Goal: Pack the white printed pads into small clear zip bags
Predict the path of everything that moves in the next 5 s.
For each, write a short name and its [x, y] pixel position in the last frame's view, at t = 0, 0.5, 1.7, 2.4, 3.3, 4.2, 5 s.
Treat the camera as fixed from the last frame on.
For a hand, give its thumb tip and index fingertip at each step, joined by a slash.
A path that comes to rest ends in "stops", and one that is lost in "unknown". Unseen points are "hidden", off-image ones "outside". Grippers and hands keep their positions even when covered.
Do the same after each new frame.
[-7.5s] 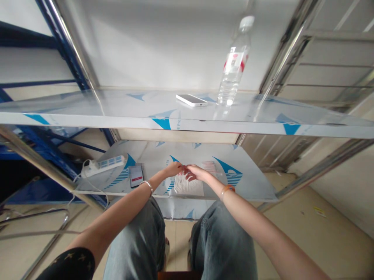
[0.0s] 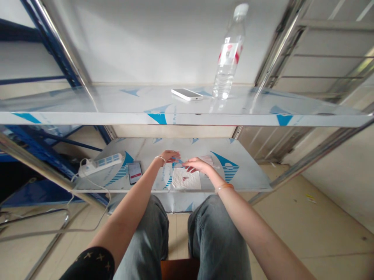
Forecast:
left hand: [178, 152]/[180, 155] [177, 148]/[176, 152] [176, 161]/[177, 161] [176, 152]/[178, 152] [175, 156]/[175, 155] [177, 160]/[177, 159] [178, 161]/[179, 162]
right hand: [182, 165]/[184, 166] [183, 162]/[183, 163] [180, 164]/[179, 165] [183, 158]/[183, 160] [185, 158]/[183, 155] [183, 161]/[182, 160] [183, 162]/[183, 164]

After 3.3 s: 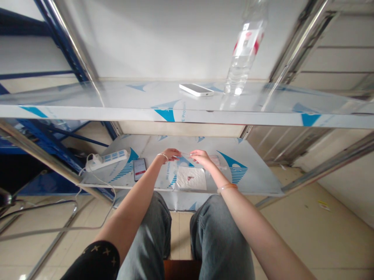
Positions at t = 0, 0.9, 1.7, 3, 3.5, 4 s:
small clear zip bag: [183, 159] [185, 162] [185, 164] [182, 171] [177, 171] [169, 168]
left hand: [181, 155]/[181, 154] [182, 158]/[182, 158] [184, 160]/[184, 161] [183, 163]/[182, 165] [178, 163]/[175, 165] [169, 158]/[169, 161]
right hand: [191, 157]/[190, 154] [189, 160]/[188, 159] [189, 161]/[188, 163] [180, 164]/[183, 167] [173, 165]/[182, 168] [175, 163]/[174, 163]

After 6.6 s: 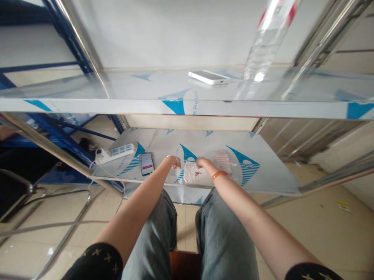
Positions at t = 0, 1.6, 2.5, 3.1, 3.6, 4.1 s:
left hand: [179, 170]/[178, 170] [200, 150]/[202, 150] [200, 155]/[202, 156] [198, 154]/[201, 157] [198, 154]/[200, 156] [197, 153]/[198, 156]

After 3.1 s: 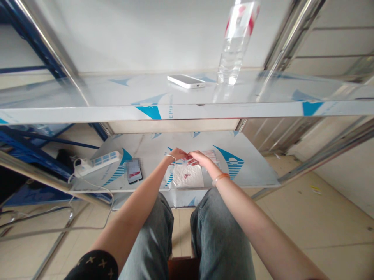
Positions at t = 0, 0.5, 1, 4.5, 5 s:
small clear zip bag: [188, 159] [188, 158] [186, 159] [187, 144] [194, 144]
right hand: [187, 155]/[184, 158] [187, 155]/[185, 158] [185, 156]/[184, 160] [178, 142]/[194, 130] [187, 139]/[202, 132]

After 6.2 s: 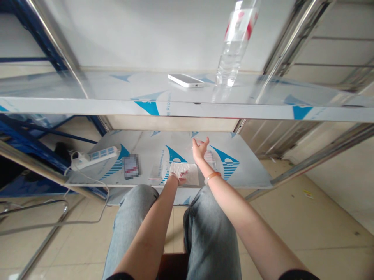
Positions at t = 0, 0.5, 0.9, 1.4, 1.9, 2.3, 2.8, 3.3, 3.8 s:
small clear zip bag: [200, 145] [196, 147] [188, 146] [186, 148] [174, 153] stops
left hand: [176, 173]/[181, 172] [173, 173]/[182, 173] [182, 144]/[182, 147] [178, 157]/[177, 158] [173, 144]/[171, 144] [171, 150]/[170, 148] [171, 152]/[169, 149] stops
right hand: [193, 139]/[207, 137] [189, 142]/[199, 139] [185, 141]/[187, 143] [183, 142]/[185, 148] [176, 152]/[176, 153] [178, 152]/[177, 152] [180, 151]/[179, 152] [180, 153]/[178, 154] [177, 154]/[175, 155]

